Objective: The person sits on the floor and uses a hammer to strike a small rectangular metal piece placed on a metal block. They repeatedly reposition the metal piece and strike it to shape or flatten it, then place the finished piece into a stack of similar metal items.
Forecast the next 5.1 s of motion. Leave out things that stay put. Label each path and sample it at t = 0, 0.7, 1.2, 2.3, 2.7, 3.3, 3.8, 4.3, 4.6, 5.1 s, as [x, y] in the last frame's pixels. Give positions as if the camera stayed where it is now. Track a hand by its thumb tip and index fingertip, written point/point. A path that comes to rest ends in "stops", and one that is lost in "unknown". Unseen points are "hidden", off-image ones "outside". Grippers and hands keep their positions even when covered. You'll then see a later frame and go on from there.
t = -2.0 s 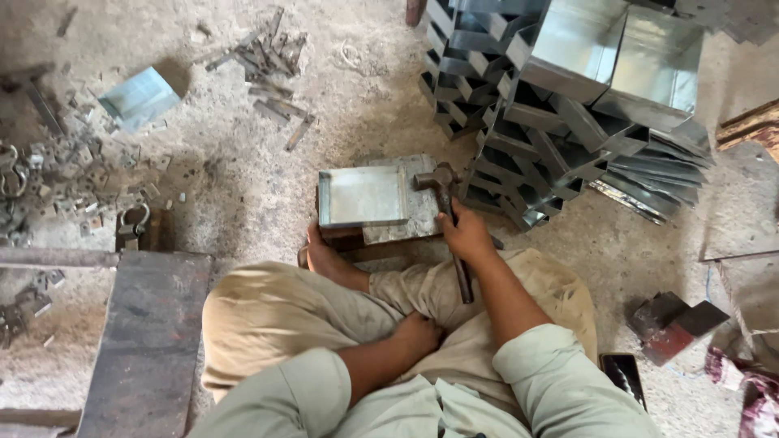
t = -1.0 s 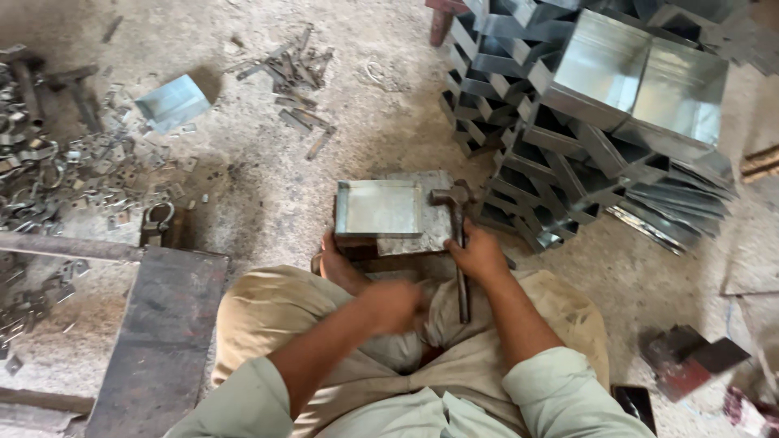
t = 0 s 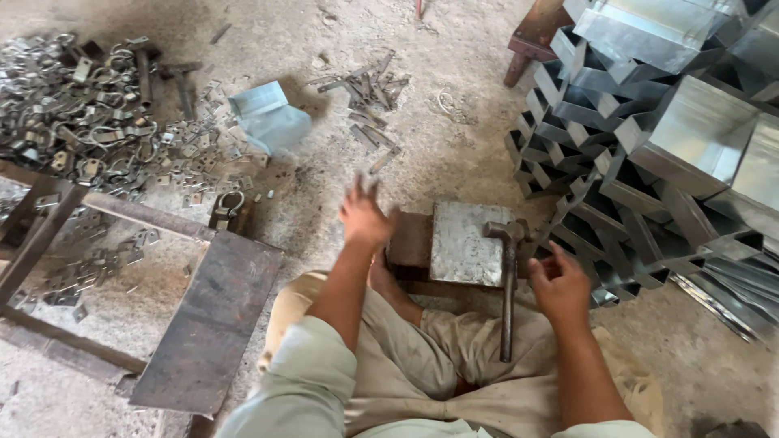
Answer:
hammer: [509, 280] [509, 280] [509, 280] [596, 241] [559, 239] [547, 240] [590, 224] [552, 231] [491, 217] [518, 222]
rectangular sheet metal tray: [757, 170] [776, 161] [571, 247] [447, 226] [448, 227] [450, 226] [493, 229] stops
left hand: [399, 209]/[377, 180] [411, 206]/[407, 194] [471, 230]/[483, 239] [466, 221]/[467, 219] [467, 222]/[470, 219] [463, 226]/[478, 213] [463, 224]/[463, 206] stops
right hand: [531, 259]/[549, 240] [718, 203]/[755, 183] [546, 297]/[549, 292] [572, 275]/[607, 246] [543, 252]/[558, 234] [540, 253]/[556, 225] [564, 240]/[584, 218] [535, 246]/[558, 229] [489, 235]/[496, 202] [508, 243]/[525, 213]

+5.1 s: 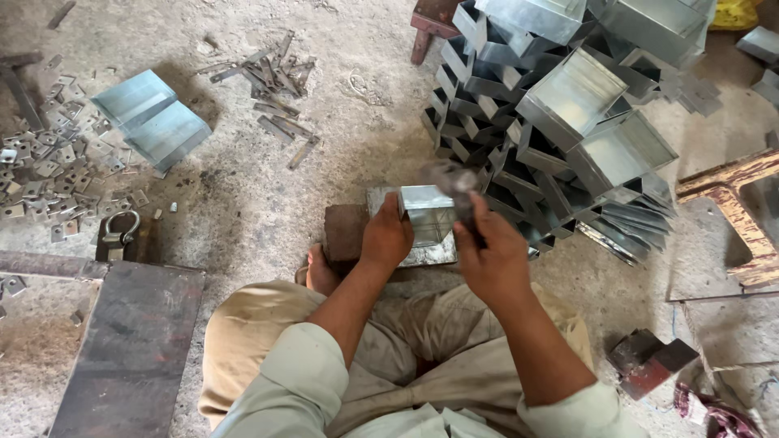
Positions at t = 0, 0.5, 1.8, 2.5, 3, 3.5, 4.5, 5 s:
hammer: [466, 207] [482, 222] [506, 208] [545, 195] [501, 213] [467, 244] [559, 211] [487, 225]
rectangular sheet metal tray: [430, 214] [430, 214] [402, 209] [403, 213] [404, 213] [400, 220] [394, 223] [391, 223]
left hand: [403, 217]/[397, 192] [402, 216]/[397, 200] [378, 201]/[378, 188] [379, 202]/[377, 188] [383, 203]/[377, 185] [383, 212]/[364, 180] [404, 214]/[409, 207] [399, 217]/[406, 211]
right hand: [457, 228]/[469, 197] [468, 234]/[481, 218] [504, 224]/[516, 190] [524, 215]/[532, 188] [494, 230]/[505, 205] [466, 262]/[468, 247] [540, 233]/[572, 205] [485, 248]/[496, 215]

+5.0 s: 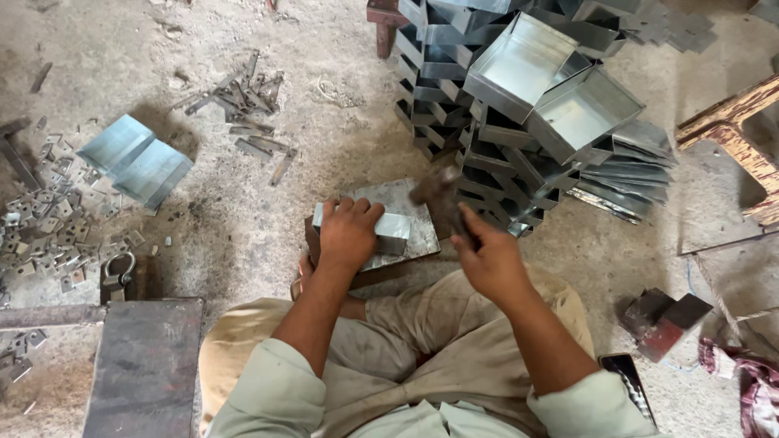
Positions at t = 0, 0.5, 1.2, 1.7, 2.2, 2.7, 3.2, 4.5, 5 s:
hammer: [453, 215] [448, 219] [451, 240] [497, 211] [484, 228] [563, 250] [528, 234] [481, 208] [518, 208]
rectangular sheet metal tray: [363, 227] [362, 227] [370, 227] [379, 221] [380, 205] [381, 206] [378, 204] [365, 225] [388, 204]
left hand: [369, 221]/[376, 214] [368, 221]/[375, 214] [382, 218]/[370, 195] [391, 262]/[364, 183] [398, 244]/[357, 179] [399, 245]/[353, 181] [397, 243]/[352, 181] [379, 257]/[360, 190] [401, 245]/[352, 177]
right hand: [453, 239]/[460, 204] [450, 241]/[457, 204] [455, 264]/[458, 245] [490, 237]/[506, 202] [455, 255]/[463, 232] [469, 251]/[481, 225] [492, 241]/[500, 237] [464, 231]/[480, 197] [502, 222]/[514, 194]

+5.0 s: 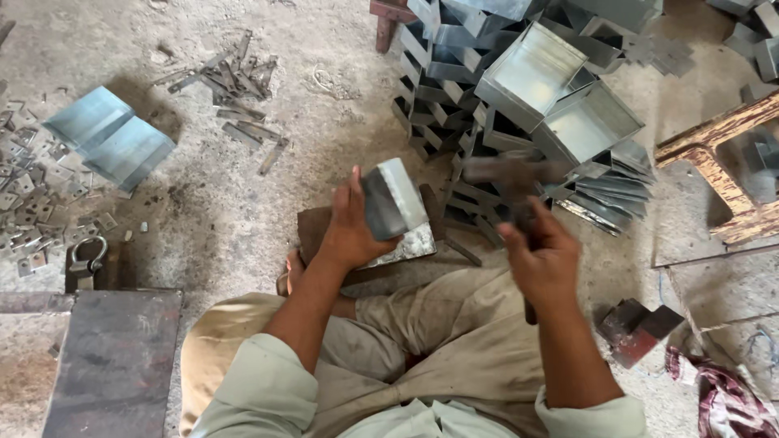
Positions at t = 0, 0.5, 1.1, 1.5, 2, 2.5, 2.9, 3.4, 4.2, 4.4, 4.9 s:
hammer: [522, 213] [478, 227] [468, 233] [464, 241] [423, 218] [435, 217] [431, 223] [436, 223] [458, 194] [462, 204] [471, 256]
rectangular sheet metal tray: [389, 200] [387, 199] [388, 198] [380, 213] [360, 236] [364, 237] [357, 235] [352, 219] [355, 211] stops
left hand: [398, 243]/[355, 170] [401, 239]/[357, 172] [401, 238]/[357, 172] [380, 258]/[365, 180] [364, 273]/[373, 203] [366, 272]/[373, 203] [390, 251]/[367, 195] [360, 214]/[352, 181] [361, 207]/[350, 174] [364, 205]/[353, 174] [368, 200]/[348, 173]
right hand: [505, 226]/[519, 199] [477, 248]/[485, 227] [458, 250]/[469, 222] [455, 253]/[467, 221] [427, 225]/[433, 197] [431, 227]/[438, 200] [432, 238]/[434, 213] [434, 236]/[438, 213] [453, 215]/[462, 182] [455, 230]/[466, 199] [463, 247]/[460, 243]

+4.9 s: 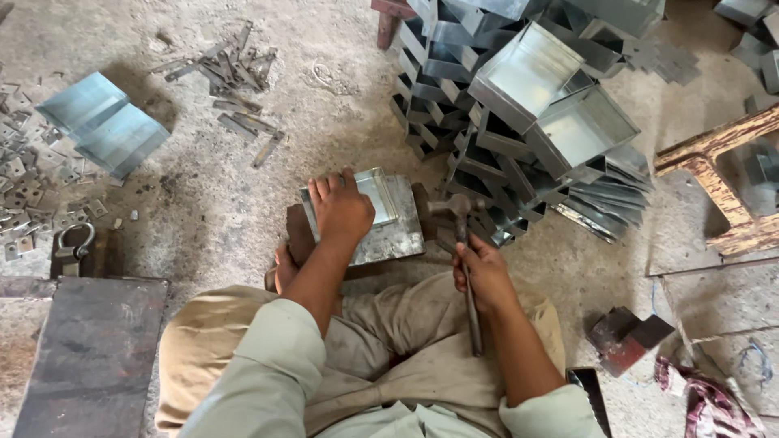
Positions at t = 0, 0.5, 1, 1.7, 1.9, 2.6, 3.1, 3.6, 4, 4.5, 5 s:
hammer: [465, 255] [456, 261] [485, 227] [482, 224] [429, 220] [457, 220] [431, 231] [439, 226] [438, 218] [456, 215] [560, 199]
rectangular sheet metal tray: [349, 204] [359, 209] [370, 193] [377, 183] [378, 185] [386, 184] [385, 186] [385, 183] [385, 184] [384, 183] [332, 229]
left hand: [363, 196]/[344, 168] [376, 250]/[363, 175] [391, 232]/[338, 159] [393, 222]/[341, 155] [395, 225]/[347, 154] [397, 227]/[352, 154] [398, 228]/[355, 155] [399, 227]/[356, 156] [397, 227]/[355, 155] [394, 227]/[351, 154] [341, 205]/[331, 199]
right hand: [457, 246]/[454, 242] [447, 252]/[443, 249] [475, 247]/[493, 216] [464, 239]/[484, 213] [433, 235]/[443, 205] [441, 237]/[454, 213] [430, 248]/[440, 229] [432, 244]/[446, 217] [436, 235]/[454, 206] [445, 236]/[464, 207] [527, 216]/[536, 200]

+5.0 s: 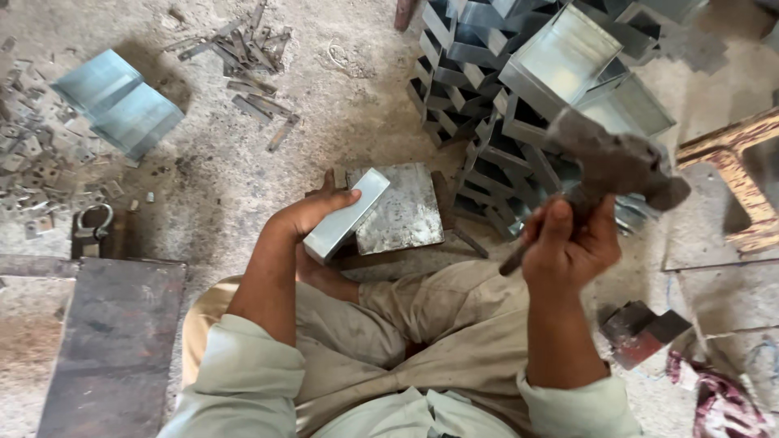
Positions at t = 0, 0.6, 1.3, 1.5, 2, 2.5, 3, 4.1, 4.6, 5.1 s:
hammer: [590, 189] [420, 193] [483, 172] [636, 177] [474, 211] [465, 236] [460, 253] [448, 256] [446, 255] [438, 254]
rectangular sheet metal tray: [346, 215] [346, 218] [386, 190] [388, 168] [386, 172] [386, 178] [352, 214] [333, 201] [211, 40] [211, 40]
left hand: [356, 190]/[344, 185] [359, 198]/[347, 191] [391, 224]/[340, 139] [400, 210]/[360, 136] [398, 210]/[358, 142] [386, 224]/[356, 147] [389, 222]/[358, 181] [350, 241]/[332, 171] [369, 148]/[352, 96] [550, 136]/[546, 90]
right hand: [554, 206]/[564, 189] [419, 202]/[427, 172] [474, 189]/[491, 161] [588, 204]/[606, 182] [458, 222]/[472, 194] [455, 230]/[454, 215] [446, 238]/[444, 235] [431, 253]/[444, 226] [426, 250]/[439, 225] [422, 247]/[435, 217]

